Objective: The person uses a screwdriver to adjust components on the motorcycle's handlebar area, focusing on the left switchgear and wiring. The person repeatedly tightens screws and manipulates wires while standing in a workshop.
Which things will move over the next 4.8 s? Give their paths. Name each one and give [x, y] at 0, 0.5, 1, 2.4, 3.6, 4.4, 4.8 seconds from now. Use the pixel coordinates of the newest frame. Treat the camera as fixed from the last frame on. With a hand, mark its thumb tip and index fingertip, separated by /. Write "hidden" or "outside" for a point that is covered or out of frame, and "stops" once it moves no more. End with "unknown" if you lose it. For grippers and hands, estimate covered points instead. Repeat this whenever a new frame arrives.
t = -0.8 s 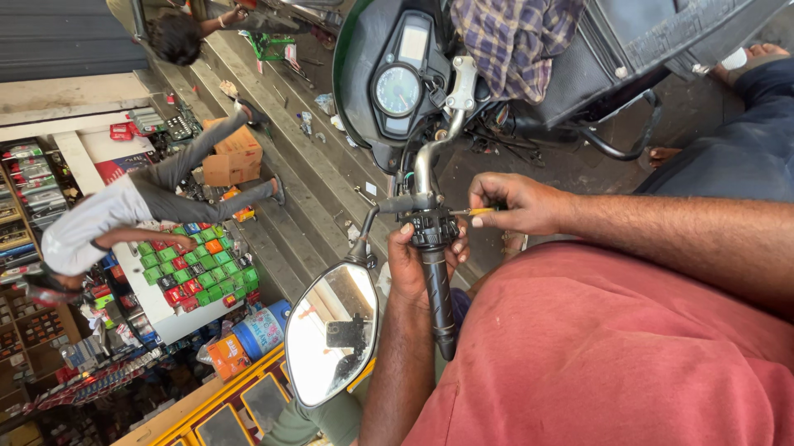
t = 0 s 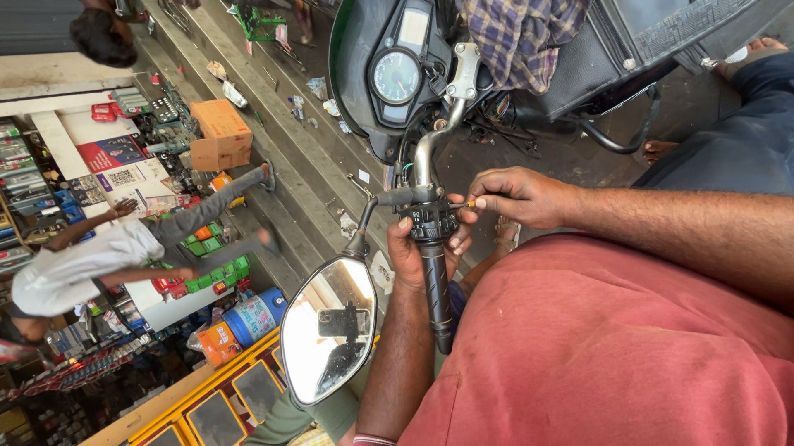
yellow and green screwdriver: [473, 203] [482, 203] [484, 203] [492, 200] [495, 197] [497, 197] [504, 192]
right hand: [478, 205]/[471, 207] [497, 197]/[489, 201] [490, 203]/[484, 208] [488, 216]/[505, 210] [484, 210]/[489, 208] [477, 201]/[494, 209] [495, 218]/[506, 215]

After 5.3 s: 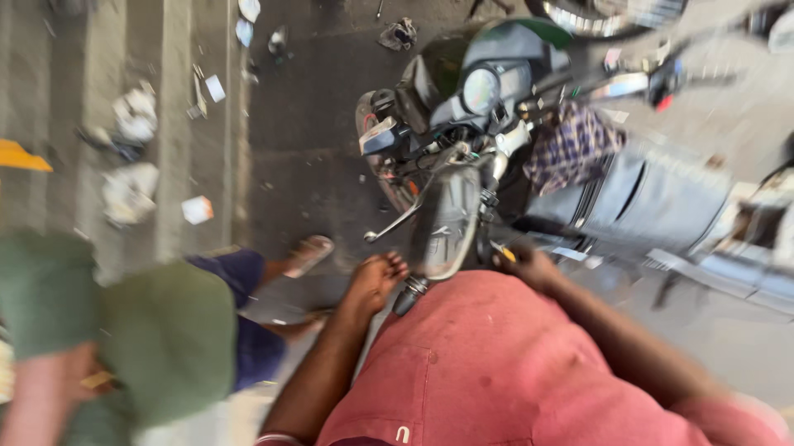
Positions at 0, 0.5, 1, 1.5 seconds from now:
yellow and green screwdriver: [506, 253] [580, 229] [570, 226] [485, 227]
left hand: [395, 258]/[400, 245] [427, 247]/[429, 248] [447, 250]/[456, 255] [450, 215]/[457, 209]
right hand: [493, 256]/[498, 251] [552, 234]/[566, 235] [562, 238]/[561, 233] [492, 249]/[488, 235]

